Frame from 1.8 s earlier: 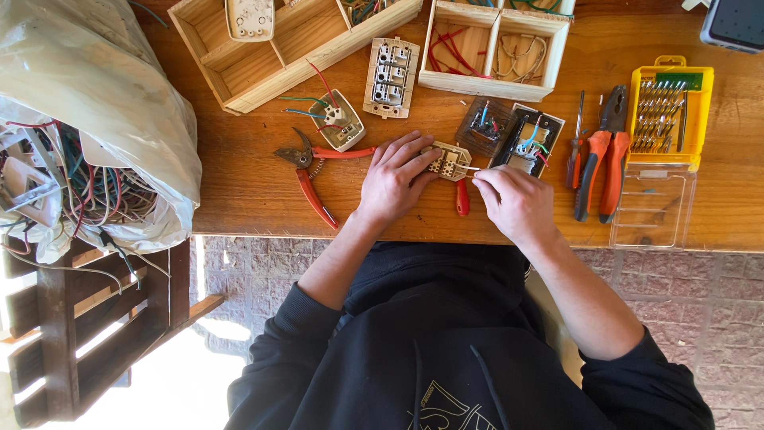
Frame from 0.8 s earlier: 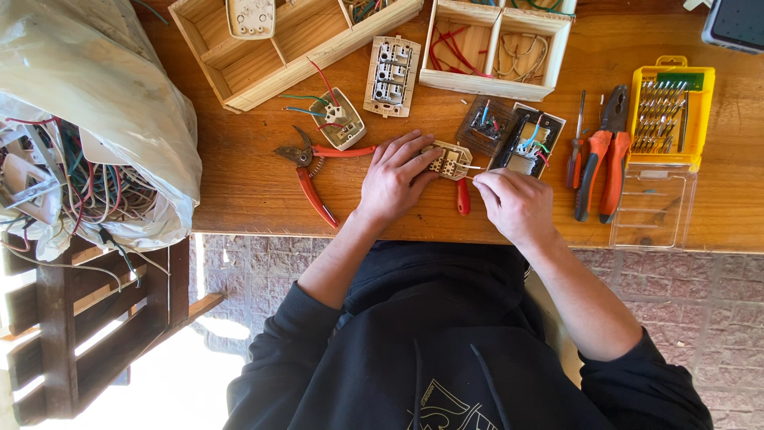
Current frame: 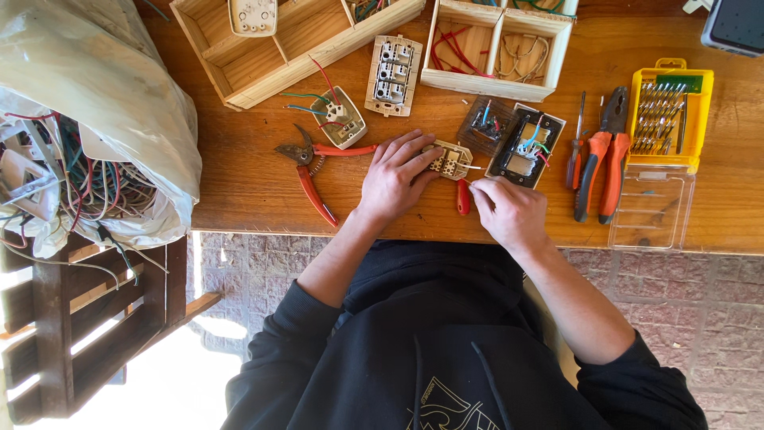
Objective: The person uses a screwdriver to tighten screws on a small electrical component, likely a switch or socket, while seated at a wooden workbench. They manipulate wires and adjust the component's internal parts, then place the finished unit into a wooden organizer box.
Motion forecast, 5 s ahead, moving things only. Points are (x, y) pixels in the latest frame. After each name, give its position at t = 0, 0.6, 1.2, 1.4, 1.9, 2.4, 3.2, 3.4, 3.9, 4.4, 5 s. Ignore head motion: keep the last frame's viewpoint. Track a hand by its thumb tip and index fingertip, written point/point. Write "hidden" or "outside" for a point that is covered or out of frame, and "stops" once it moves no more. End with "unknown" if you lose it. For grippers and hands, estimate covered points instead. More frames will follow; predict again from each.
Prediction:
short blue-green wire: hidden hidden hidden (500, 184) (494, 182) (494, 183) (481, 191) (481, 188) (483, 193) (483, 186) (490, 186)
left hand: (439, 172)/(441, 151) (439, 171)/(443, 149) (464, 190)/(457, 186) (459, 185)/(452, 180) (448, 183)/(436, 179) (441, 185)/(431, 180) (469, 189)/(457, 183) (465, 188)/(456, 183) (451, 183)/(443, 180) (443, 183)/(435, 178) (442, 179)/(434, 175)
right hand: (474, 185)/(476, 186) (481, 184)/(480, 183) (492, 189)/(494, 190) (495, 189)/(505, 188) (504, 178)/(509, 189) (506, 183)/(506, 189) (483, 196)/(491, 190) (493, 189)/(500, 185) (487, 192)/(489, 187) (485, 194)/(492, 182) (497, 187)/(500, 182)

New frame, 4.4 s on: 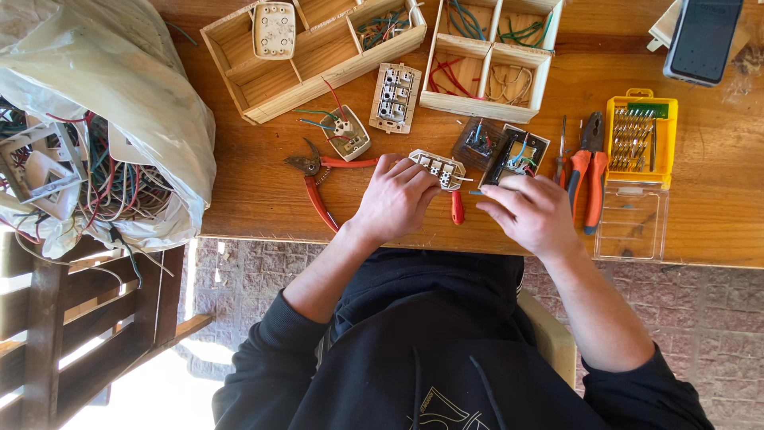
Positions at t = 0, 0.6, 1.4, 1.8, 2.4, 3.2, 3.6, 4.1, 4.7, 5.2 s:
short blue-green wire: (477, 192) (484, 193) (494, 191) (495, 189) (493, 191) (490, 190) hidden hidden hidden hidden
left hand: (441, 189)/(433, 186) (440, 186)/(432, 182) (444, 188)/(440, 186) (447, 191)/(440, 175) (444, 185)/(441, 185) (441, 183)/(440, 184) (442, 187)/(441, 186) (436, 193)/(436, 151) (436, 186)/(437, 158) (436, 187)/(437, 159)
right hand: (479, 200)/(485, 188) (490, 194)/(493, 189) (503, 185)/(509, 200) (506, 185)/(510, 202) (498, 190)/(501, 189) (489, 191)/(492, 190) (480, 199)/(483, 195) (477, 202)/(477, 197) (470, 192)/(470, 192) (467, 190)/(465, 188)

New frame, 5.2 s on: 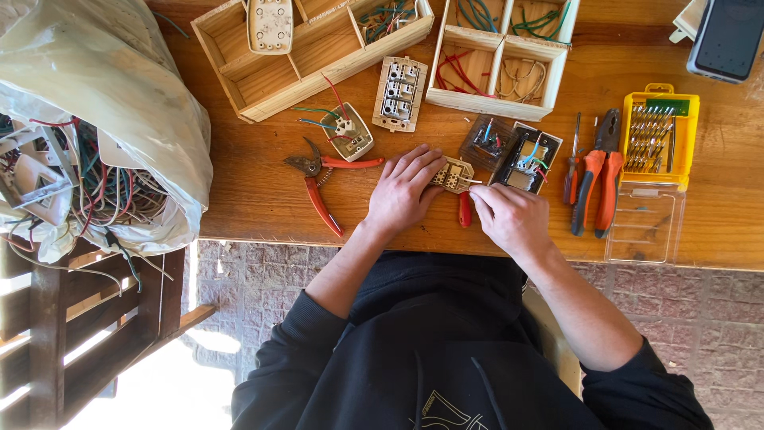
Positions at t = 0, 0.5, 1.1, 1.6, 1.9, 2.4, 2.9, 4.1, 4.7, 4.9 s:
right hand: (476, 193)/(473, 191) (471, 192)/(467, 190) (470, 190)/(470, 188) (462, 191)/(463, 189) (460, 189)/(463, 190) (458, 189)/(462, 193) (467, 191)/(468, 191) (463, 192)/(469, 192) (459, 190)/(462, 191) (465, 193)/(468, 187)

